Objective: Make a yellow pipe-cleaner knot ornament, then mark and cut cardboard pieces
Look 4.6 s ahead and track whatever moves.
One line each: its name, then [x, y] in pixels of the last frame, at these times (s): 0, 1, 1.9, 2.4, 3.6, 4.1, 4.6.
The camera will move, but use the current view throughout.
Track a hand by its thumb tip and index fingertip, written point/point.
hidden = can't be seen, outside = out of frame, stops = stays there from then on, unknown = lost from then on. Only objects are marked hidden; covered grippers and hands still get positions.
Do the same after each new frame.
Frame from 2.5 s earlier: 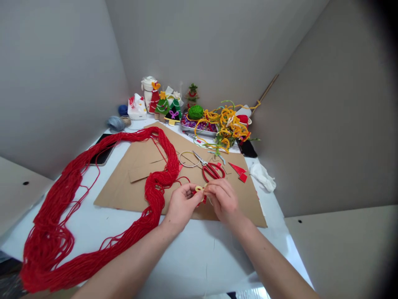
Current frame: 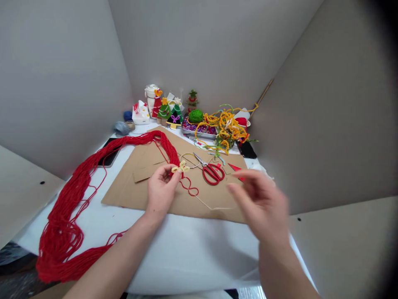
yellow knot ornament with red yarn base: [181, 169] [181, 171] [200, 187] [200, 186] [199, 185] [202, 187] [203, 187]
thin cream thread: [208, 207] [214, 206] [241, 191] [243, 192] [240, 192] stops
left hand: [180, 170]/[177, 168] [180, 171]/[177, 170] [203, 188]/[200, 188] [203, 188]/[200, 188] [197, 189]/[197, 187] [197, 193]/[201, 189] [198, 191]/[201, 188]
right hand: [232, 187]/[232, 178] [243, 239]/[246, 240] [205, 187]/[204, 189] [210, 184]/[207, 183] [208, 192]/[203, 193] [211, 194]/[204, 196] [210, 192]/[207, 195]

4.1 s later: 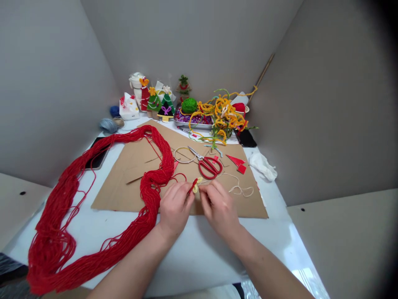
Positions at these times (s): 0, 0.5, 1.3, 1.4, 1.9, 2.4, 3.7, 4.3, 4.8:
yellow knot ornament with red yarn base: [196, 184] [198, 184] [197, 187] [199, 188] [199, 191] [203, 191] [202, 194] [200, 187] [203, 200]
thin cream thread: [238, 189] [236, 188] [236, 190] [236, 191] [235, 190] [237, 188] [235, 186] [236, 185] [233, 180]
left hand: [191, 192]/[195, 187] [193, 189]/[195, 186] [193, 191]/[197, 189] [194, 192]/[198, 190] [195, 194]/[197, 190] [197, 196]/[200, 194] [199, 197]/[199, 200] [195, 189]/[197, 186] [198, 198]/[203, 199]
right hand: [205, 192]/[198, 194] [205, 190]/[202, 192] [204, 193]/[199, 195] [206, 193]/[200, 196] [201, 191]/[200, 194] [210, 191]/[208, 190] [206, 192]/[208, 196] [211, 183]/[207, 183] [205, 194]/[206, 198]

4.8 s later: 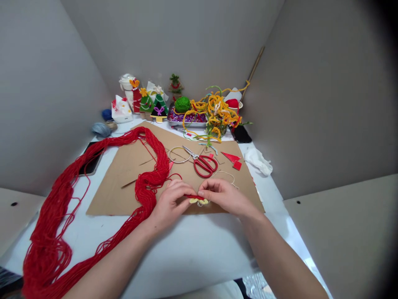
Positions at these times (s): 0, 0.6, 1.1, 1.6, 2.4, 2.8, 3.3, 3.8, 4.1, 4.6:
yellow knot ornament with red yarn base: [198, 199] [187, 201] [184, 211] [155, 184] [176, 183] [169, 179] [173, 186] [167, 190] [169, 190] [181, 188]
thin cream thread: [227, 177] [222, 183] [197, 181] [204, 169] [187, 197] [180, 208] [199, 200] [214, 172] [223, 171] [199, 181]
left hand: [193, 198]/[198, 199] [184, 201]/[189, 200] [187, 215]/[190, 213] [158, 189]/[159, 183] [174, 186]/[173, 181] [169, 182]/[166, 178] [174, 188]/[174, 182] [168, 193]/[167, 186] [168, 192]/[168, 184] [181, 187]/[181, 185]
right hand: [199, 193]/[201, 197] [189, 190]/[191, 197] [206, 160]/[210, 163] [256, 135]/[259, 136] [188, 188]/[192, 191] [188, 215]/[188, 218] [187, 187]/[190, 192] [233, 159]/[234, 163] [245, 159]/[245, 161] [200, 173]/[198, 172]

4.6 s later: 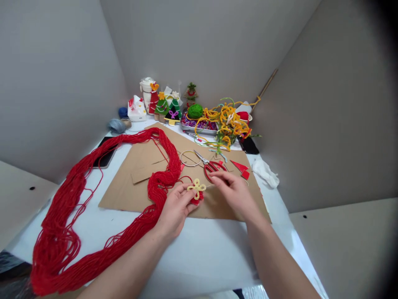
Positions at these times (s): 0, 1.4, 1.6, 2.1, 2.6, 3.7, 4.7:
thin cream thread: [211, 185] [238, 180] stops
left hand: [198, 189]/[196, 187] [203, 188]/[200, 186] [201, 186]/[200, 184] [200, 187]/[201, 184] [204, 190]/[206, 185] [197, 188]/[195, 178] [190, 184]/[191, 179]
right hand: [216, 177]/[211, 176] [206, 187]/[206, 194] [206, 184]/[203, 186] [201, 188]/[204, 194] [205, 186]/[206, 187] [201, 193]/[196, 188] [210, 183]/[206, 181]

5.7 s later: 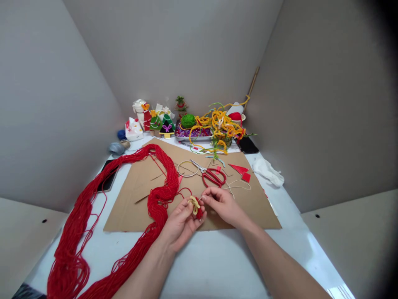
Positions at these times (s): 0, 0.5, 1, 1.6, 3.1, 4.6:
yellow knot ornament with red yarn base: [196, 207] [197, 210] [210, 209] [213, 212] [208, 215] [209, 214]
thin cream thread: [235, 185] [234, 184] [237, 187] [232, 194] stops
red-handled scissors: [209, 174] [209, 174] [209, 174] [209, 174] [237, 243] [267, 207]
left hand: [195, 203]/[196, 201] [199, 210]/[197, 206] [214, 227]/[218, 217] [212, 210]/[216, 212] [208, 209]/[211, 211] [209, 216]/[214, 200]
right hand: [202, 197]/[203, 201] [214, 189]/[218, 197] [222, 207]/[228, 210] [227, 184]/[225, 183] [242, 248]/[242, 238] [266, 214]/[273, 214]

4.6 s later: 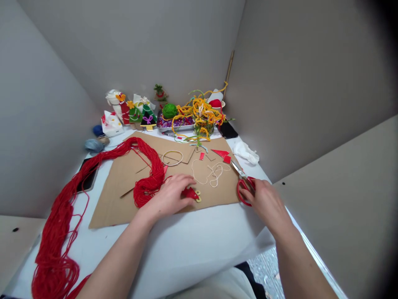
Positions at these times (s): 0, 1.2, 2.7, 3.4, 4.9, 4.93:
yellow knot ornament with red yarn base: [193, 195] [179, 170] [181, 172] [181, 172] [180, 169] [180, 169]
red-handled scissors: [244, 182] [237, 175] stops
left hand: [194, 197]/[197, 182] [173, 172]/[178, 168] [180, 174]/[183, 170] [179, 172]/[184, 169] [178, 174]/[179, 171] [178, 174]/[179, 172]
right hand: [243, 188]/[249, 188] [187, 171]/[185, 166] [187, 176]/[187, 175] [190, 174]/[188, 165] [188, 172]/[187, 177] [188, 172]/[187, 177]

